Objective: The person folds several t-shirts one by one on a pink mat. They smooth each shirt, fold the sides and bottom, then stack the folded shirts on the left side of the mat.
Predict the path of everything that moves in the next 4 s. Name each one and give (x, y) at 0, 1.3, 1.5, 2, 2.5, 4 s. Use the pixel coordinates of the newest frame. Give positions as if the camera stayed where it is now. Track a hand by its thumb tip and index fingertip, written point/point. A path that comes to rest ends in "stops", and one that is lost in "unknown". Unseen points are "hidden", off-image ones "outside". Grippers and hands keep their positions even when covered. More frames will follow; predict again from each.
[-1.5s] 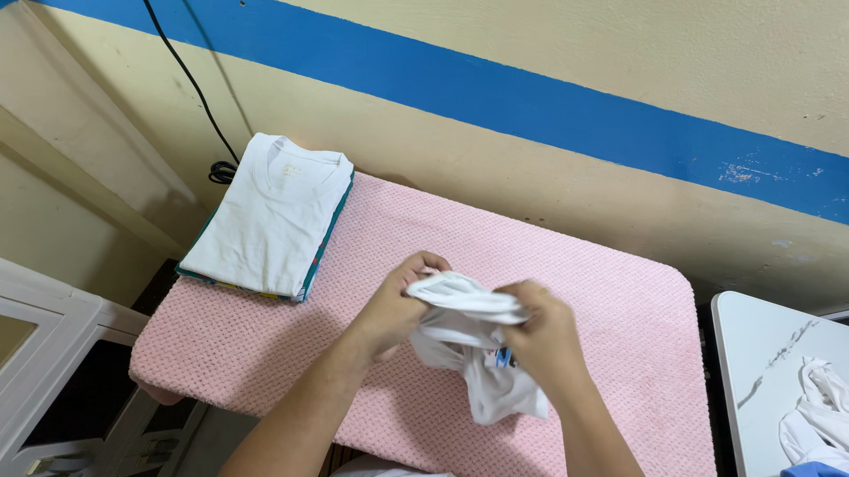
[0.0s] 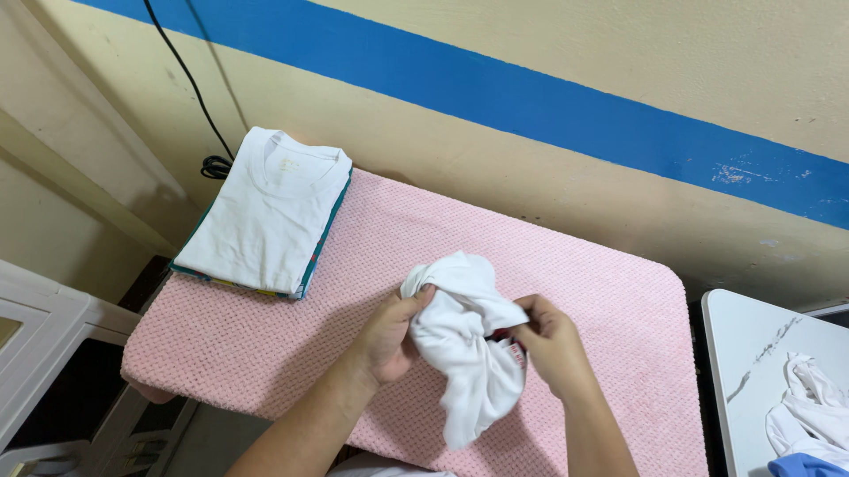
white t-shirt with motorcycle print: (467, 338) (405, 323) (427, 337) (438, 345) (500, 336) (463, 335)
left hand: (440, 295)/(455, 282) (366, 278)/(417, 257) (410, 335)/(439, 271) (440, 345)/(446, 282) (399, 313)/(406, 277) (294, 268)/(318, 263)
right hand: (508, 324)/(505, 306) (466, 390)/(461, 373) (455, 361)/(450, 329) (461, 382)/(430, 367) (728, 311)/(696, 314) (626, 382)/(615, 351)

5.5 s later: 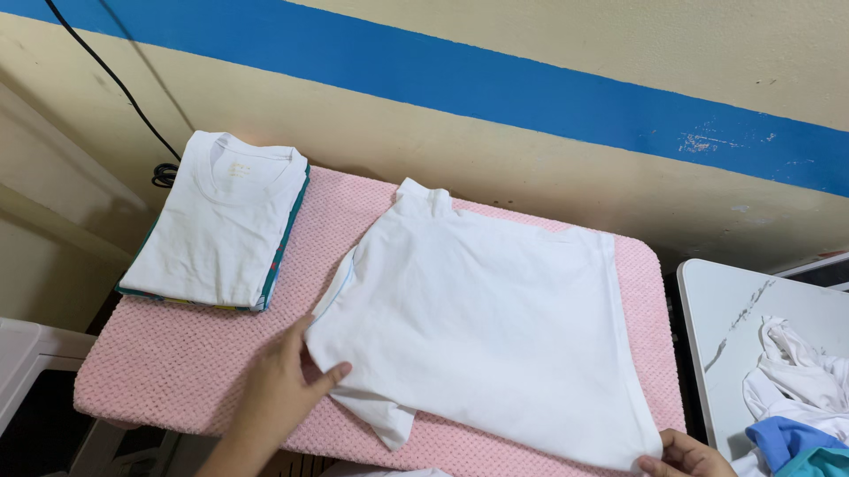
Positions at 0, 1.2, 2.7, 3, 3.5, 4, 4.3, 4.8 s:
white t-shirt with motorcycle print: (484, 325) (447, 348) (462, 346) (468, 350) (471, 339) (477, 321) (473, 319) (472, 316)
left hand: (346, 364)/(314, 316) (303, 269)/(303, 261) (355, 260)/(354, 253) (393, 297)/(383, 284) (338, 213)/(340, 215) (367, 187)/(354, 199) (373, 184)/(362, 193) (380, 191)/(367, 187)
right hand: (642, 451)/(643, 443) (570, 283)/(588, 265) (585, 283)/(602, 286) (584, 283)/(601, 286) (636, 266)/(633, 271) (620, 233)/(620, 243) (613, 232)/(614, 240) (623, 219)/(620, 233)

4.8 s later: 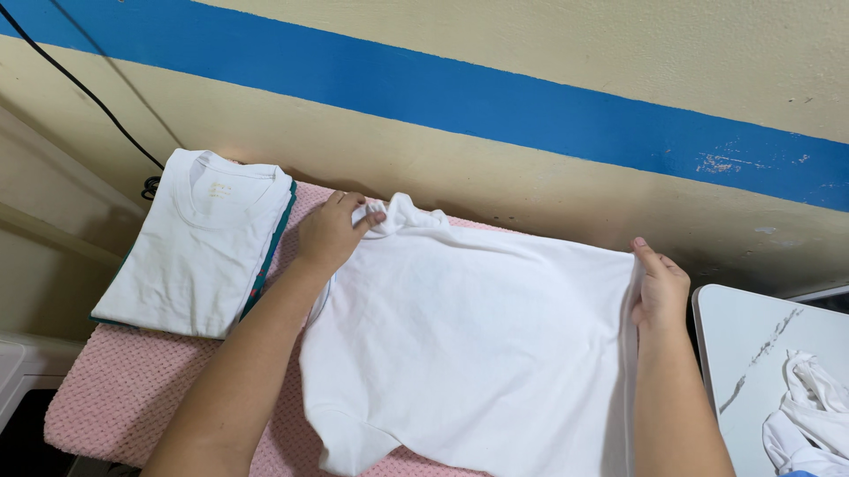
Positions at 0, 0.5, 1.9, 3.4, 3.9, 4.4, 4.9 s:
white t-shirt with motorcycle print: (471, 344) (469, 344) (451, 337) (442, 337) (472, 347) (461, 373) (462, 371)
left hand: (373, 210)/(360, 204) (361, 189)/(349, 186) (352, 204)/(337, 213) (325, 360)/(317, 340) (297, 385)/(302, 370) (295, 423)/(297, 393) (355, 238)/(341, 220)
right hand: (641, 240)/(637, 255) (636, 243)/(634, 245) (645, 248)/(653, 254) (625, 454)/(646, 468) (658, 458)/(662, 460) outside (642, 297)/(646, 290)

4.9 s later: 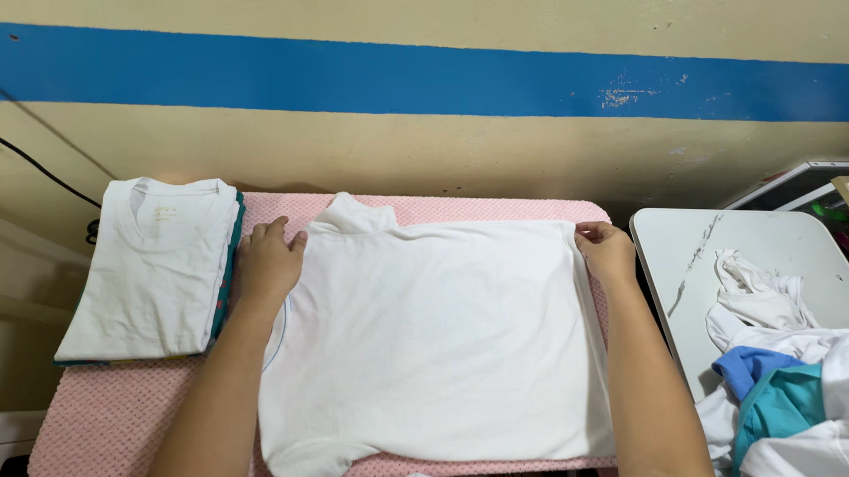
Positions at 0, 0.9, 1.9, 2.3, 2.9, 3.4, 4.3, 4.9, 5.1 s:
white t-shirt with motorcycle print: (431, 338) (433, 332) (430, 331) (427, 332) (427, 322) (429, 320) (429, 325) (446, 342) (439, 340)
left hand: (304, 233)/(287, 219) (309, 221)/(293, 219) (412, 280)/(405, 246) (534, 280)/(534, 256) (529, 274)/(524, 263) (546, 281)/(526, 275) (586, 260)/(578, 235) (343, 383)/(355, 352) (266, 444)/(293, 417)
right hand: (577, 238)/(580, 231) (580, 215)/(583, 208) (581, 264)/(590, 261) (570, 251)/(574, 251) (549, 251)/(569, 239) (573, 235)/(581, 235) (618, 453)/(630, 460) (613, 459)/(625, 446) (597, 421)/(607, 407)

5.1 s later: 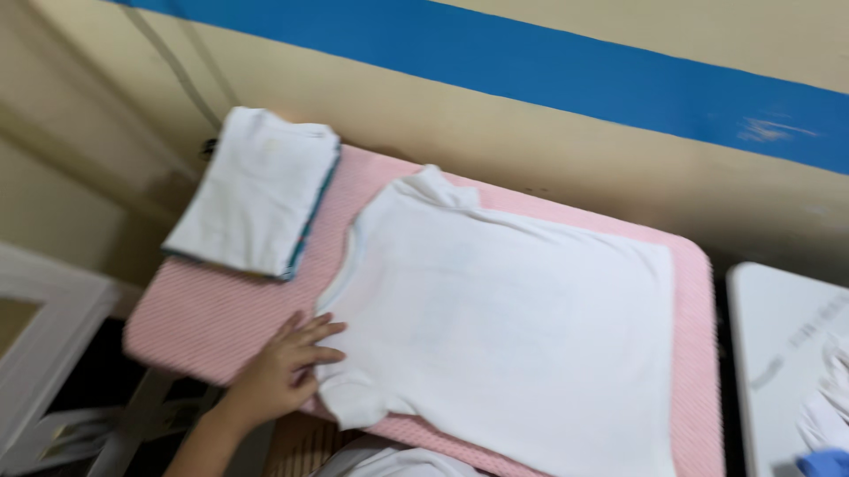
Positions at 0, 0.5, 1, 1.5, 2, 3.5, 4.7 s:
white t-shirt with motorcycle print: (491, 325) (488, 306) (499, 286) (490, 285) (494, 284) (485, 281) (501, 286)
left hand: (317, 371)/(344, 355) (321, 359)/(336, 352) (357, 280)/(364, 255) (329, 324)/(336, 307) (327, 326)/(335, 313) (389, 320)/(373, 276) (396, 219)/(390, 199)
right hand: (635, 454)/(650, 445) (661, 344)/(674, 335) (667, 370)/(689, 341) (657, 388)/(691, 346) (657, 395)/(688, 357) (610, 343)/(658, 325) (667, 248)/(661, 233)

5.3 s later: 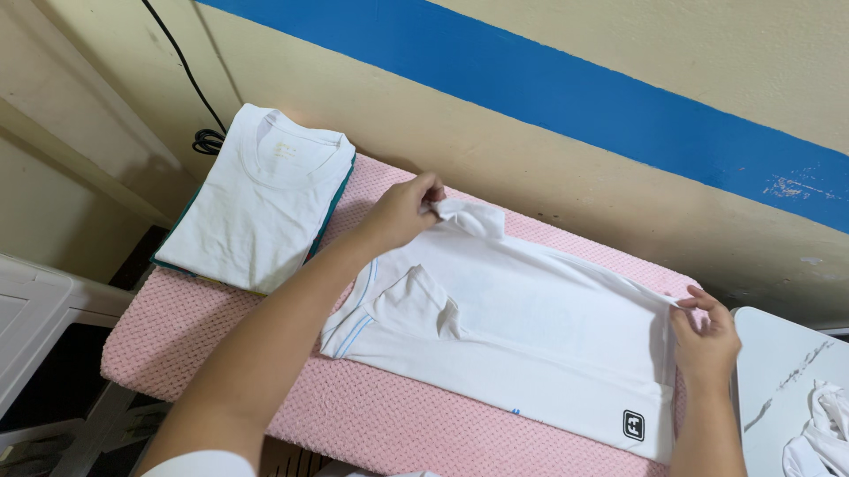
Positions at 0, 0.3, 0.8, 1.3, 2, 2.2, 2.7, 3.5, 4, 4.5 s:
white t-shirt with motorcycle print: (511, 325) (516, 350) (518, 357) (514, 352) (432, 325) (428, 323) (434, 319) (438, 316) (387, 303) (318, 204)
left hand: (440, 214)/(437, 199) (413, 291)/(424, 277) (401, 310)/(406, 306) (462, 347)/(468, 301) (394, 300)/(401, 267) (377, 307)/(369, 245) (439, 308)/(430, 262) (445, 326)/(440, 288) (402, 291)/(421, 293) (258, 165)/(314, 149)
right hand: (675, 308)/(681, 306) (680, 368)/(682, 360) (688, 378)/(692, 383) (651, 364)/(674, 365) (448, 298)/(456, 269) (459, 323)/(473, 292) (404, 360)/(450, 279) (504, 341)/(532, 308) (430, 347)/(450, 300) (457, 304)/(466, 282)

